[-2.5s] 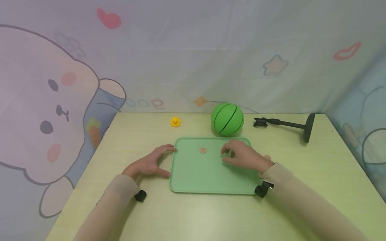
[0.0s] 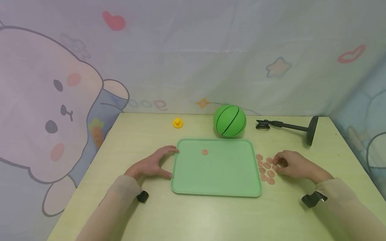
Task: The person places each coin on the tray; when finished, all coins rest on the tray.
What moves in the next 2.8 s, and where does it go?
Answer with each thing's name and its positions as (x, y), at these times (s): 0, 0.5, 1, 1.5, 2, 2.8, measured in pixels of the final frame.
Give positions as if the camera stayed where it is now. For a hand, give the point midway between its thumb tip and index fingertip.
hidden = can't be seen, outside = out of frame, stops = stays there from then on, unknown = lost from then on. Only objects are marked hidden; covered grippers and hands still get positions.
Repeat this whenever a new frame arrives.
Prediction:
copper coin: (275, 167) (275, 166) (276, 166) (277, 167) (269, 160) (239, 157)
right hand: (268, 165) (268, 165) (267, 164) (269, 165) (261, 159) (233, 155)

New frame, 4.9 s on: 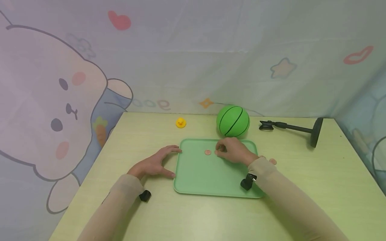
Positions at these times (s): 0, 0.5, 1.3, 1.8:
right hand: (214, 150) (214, 150) (230, 153) (253, 153)

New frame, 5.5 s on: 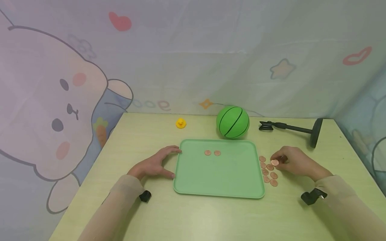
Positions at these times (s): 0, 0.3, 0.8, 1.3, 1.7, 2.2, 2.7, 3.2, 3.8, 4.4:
copper coin: (274, 163) (269, 157) (253, 154) (238, 153) (231, 154) (228, 153) stops
right hand: (266, 161) (262, 156) (246, 152) (233, 152) (226, 153) (223, 152) (223, 152) (223, 151) (233, 150) (252, 151)

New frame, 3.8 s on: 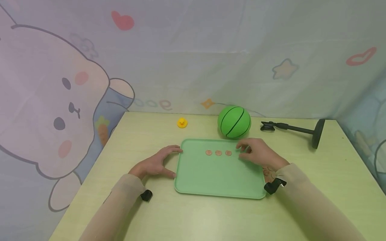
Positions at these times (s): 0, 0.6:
right hand: (234, 150) (253, 152)

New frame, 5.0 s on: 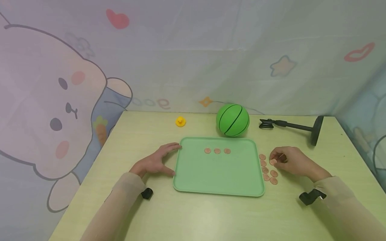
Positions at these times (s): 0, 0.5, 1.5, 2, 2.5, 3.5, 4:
copper coin: (273, 161) (273, 162) (242, 154) (216, 157) (209, 159) stops
right hand: (266, 160) (266, 160) (236, 153) (212, 155) (205, 157) (205, 156) (222, 155)

